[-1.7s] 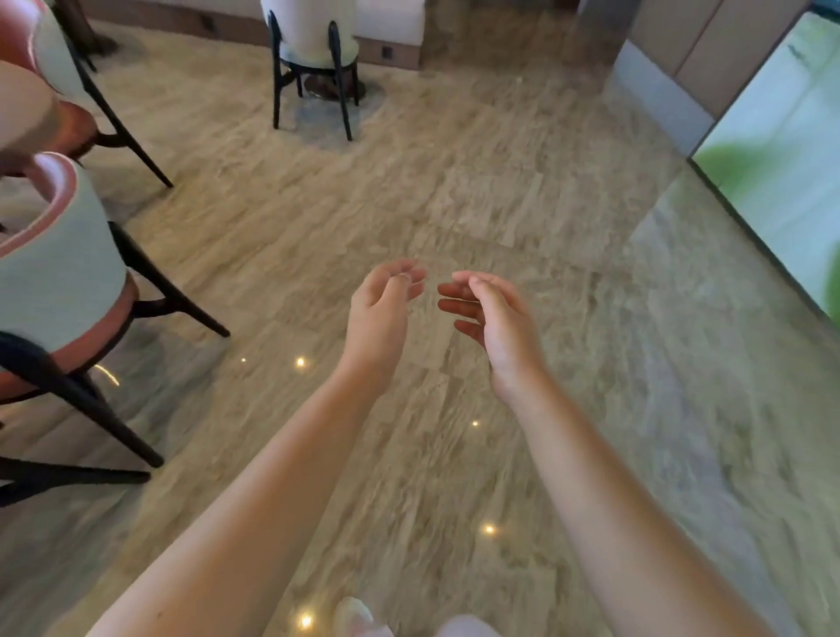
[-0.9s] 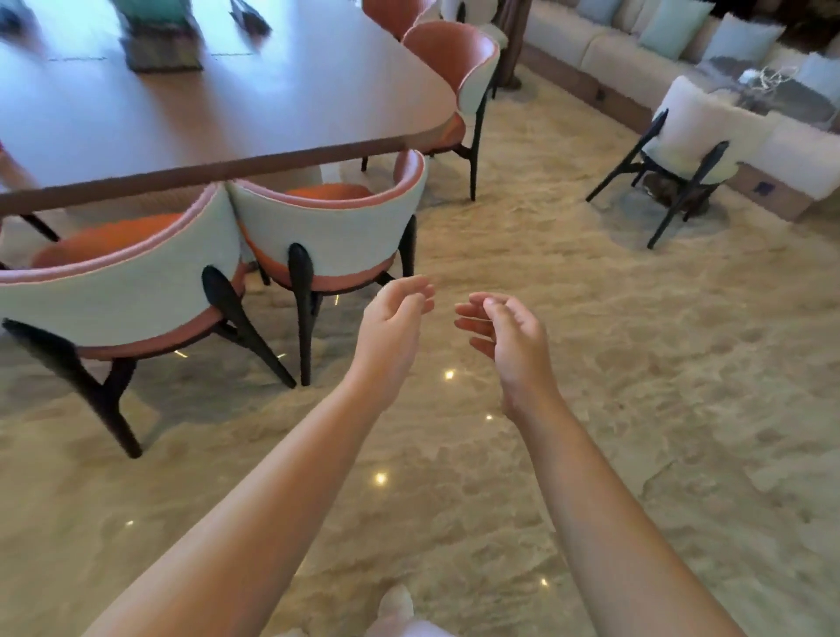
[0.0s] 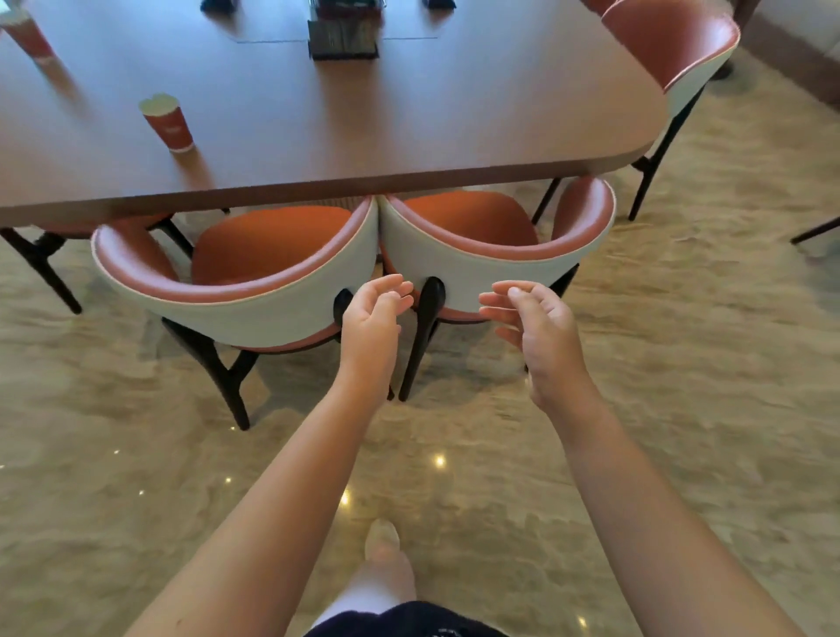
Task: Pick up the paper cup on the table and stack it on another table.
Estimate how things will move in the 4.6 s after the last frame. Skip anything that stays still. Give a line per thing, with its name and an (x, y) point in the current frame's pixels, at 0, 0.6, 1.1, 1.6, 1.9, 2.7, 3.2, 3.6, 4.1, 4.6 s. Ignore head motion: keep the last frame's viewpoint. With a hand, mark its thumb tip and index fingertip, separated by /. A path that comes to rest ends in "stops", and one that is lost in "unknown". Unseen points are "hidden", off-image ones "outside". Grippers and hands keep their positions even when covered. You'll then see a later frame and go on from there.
left hand: (391, 289)/(407, 272) (520, 145)/(533, 135) (424, 114)/(429, 101) (204, 117)/(210, 98) (82, 158)/(83, 136) outside outside outside (96, 89)/(110, 81) (132, 112)/(148, 90)
right hand: (513, 289)/(492, 285) (608, 153)/(592, 147) (500, 101)/(488, 101) (289, 78)/(273, 80) (163, 97)/(144, 101) outside outside (6, 51)/outside (155, 85)/(142, 76) (178, 148)/(193, 125)

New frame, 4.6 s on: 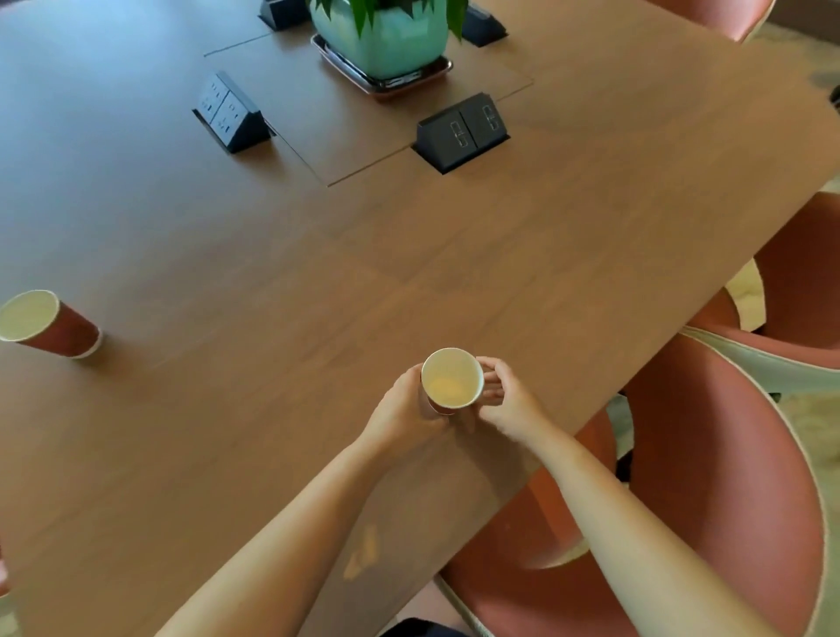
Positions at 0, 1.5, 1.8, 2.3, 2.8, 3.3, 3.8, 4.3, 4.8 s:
red paper cup: (451, 381) outside outside outside outside outside outside outside outside
left hand: (460, 420)/(462, 373) outside outside outside outside outside (7, 459)/(68, 393) (60, 447)/(92, 390) (44, 411)/(71, 380)
right hand: (477, 413)/(470, 365) outside outside outside outside outside (36, 449)/(79, 388) (57, 440)/(102, 383) (130, 405)/(135, 362)

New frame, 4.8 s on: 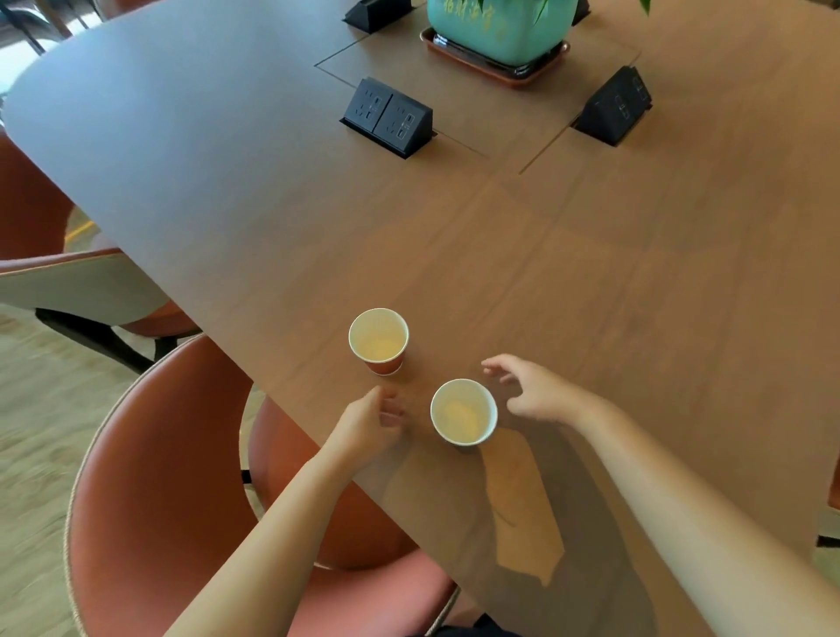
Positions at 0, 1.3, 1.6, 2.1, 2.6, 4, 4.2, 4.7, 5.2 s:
red paper cup: (379, 340) (439, 337) (467, 366) (470, 400) (464, 400) (460, 422) (435, 425) (257, 575) outside
left hand: (398, 427)/(396, 395) (444, 380)/(430, 320) (470, 410)/(456, 344) (472, 443)/(461, 376) (471, 440)/(458, 379) (468, 456)/(454, 395) (441, 463)/(429, 396) (294, 629)/(246, 544) outside
right hand: (513, 400)/(479, 362) (435, 381)/(433, 314) (461, 411)/(459, 338) (466, 441)/(464, 372) (463, 442)/(465, 372) (457, 461)/(460, 396) (435, 463)/(429, 398) outside/(230, 565) outside

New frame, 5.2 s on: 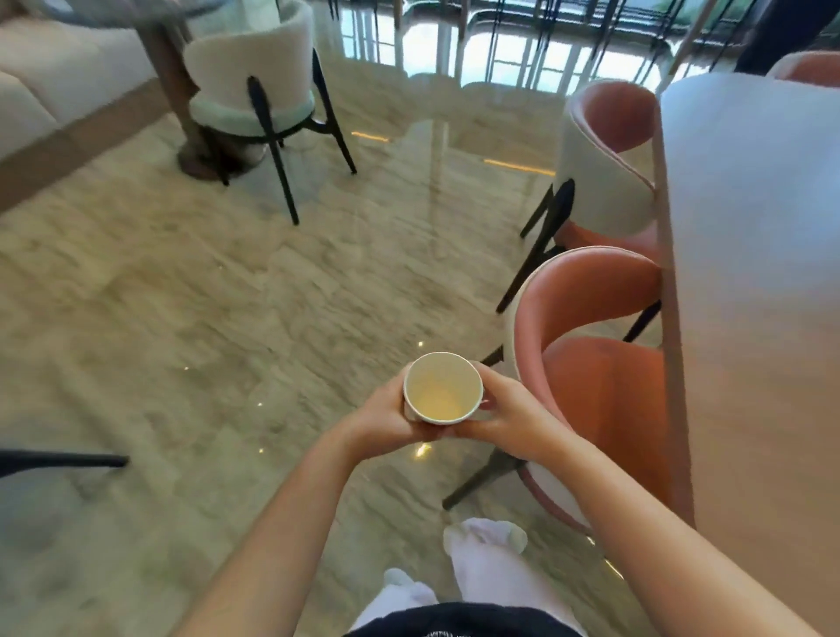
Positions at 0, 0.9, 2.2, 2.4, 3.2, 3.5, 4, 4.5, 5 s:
red paper cup: (442, 389) (128, 331) (48, 68) (57, 44) outside outside outside outside outside
left hand: (448, 432)/(442, 369) (153, 361)/(129, 315) (56, 88)/(56, 71) (67, 61)/(66, 48) outside outside outside outside outside
right hand: (437, 432)/(438, 365) (135, 369)/(108, 317) (42, 82)/(35, 53) (50, 54)/(44, 29) outside outside outside outside outside

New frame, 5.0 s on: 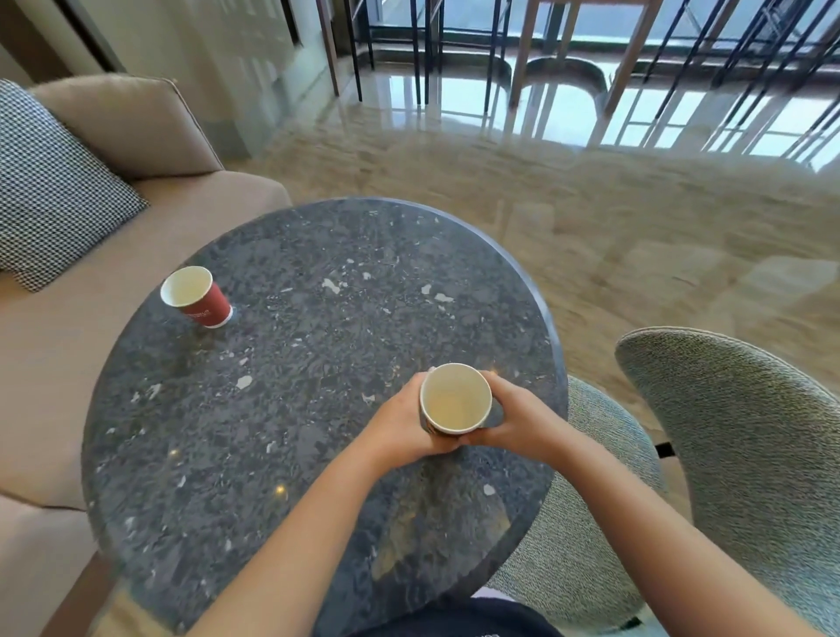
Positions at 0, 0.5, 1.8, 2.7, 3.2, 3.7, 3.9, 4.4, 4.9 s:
red paper cup: (455, 399) (454, 409) (444, 409) (76, 565) outside (23, 370) (70, 345) (120, 253) (163, 261)
left hand: (466, 441)/(447, 373) (459, 448)/(446, 386) (454, 447)/(437, 380) (83, 629)/(76, 536) outside (15, 411)/(32, 343) (61, 385)/(81, 321) (102, 290)/(138, 236) (143, 292)/(185, 249)
right hand: (453, 441)/(451, 373) (450, 450)/(452, 377) (440, 453)/(436, 387) (82, 616)/(82, 523) outside (32, 410)/(32, 344) (76, 383)/(77, 317) (113, 288)/(124, 230) (146, 284)/(177, 243)

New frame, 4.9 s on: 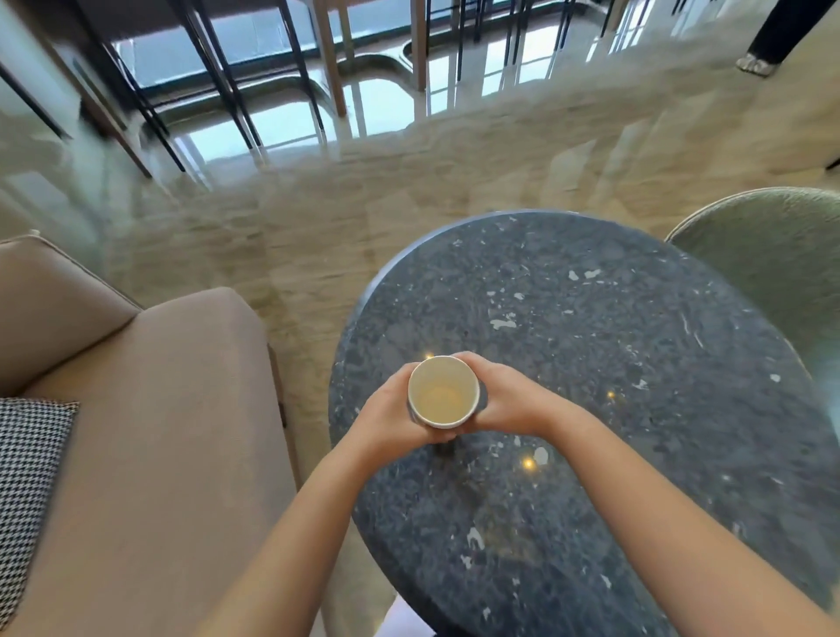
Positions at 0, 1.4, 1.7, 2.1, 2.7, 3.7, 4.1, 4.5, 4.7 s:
red paper cup: (442, 391) (448, 413) (449, 412) (449, 413) (443, 414) (460, 412) (598, 487) outside outside
left hand: (466, 434)/(443, 366) (443, 459)/(417, 383) (454, 446)/(436, 372) (454, 445)/(438, 374) (450, 463)/(405, 374) (469, 453)/(462, 396) (586, 531)/(602, 469) outside outside
right hand: (447, 426)/(433, 365) (466, 457)/(469, 371) (456, 441)/(449, 371) (457, 438)/(450, 375) (455, 464)/(470, 380) (451, 447)/(462, 391) (569, 517)/(605, 461) outside/(783, 633) outside

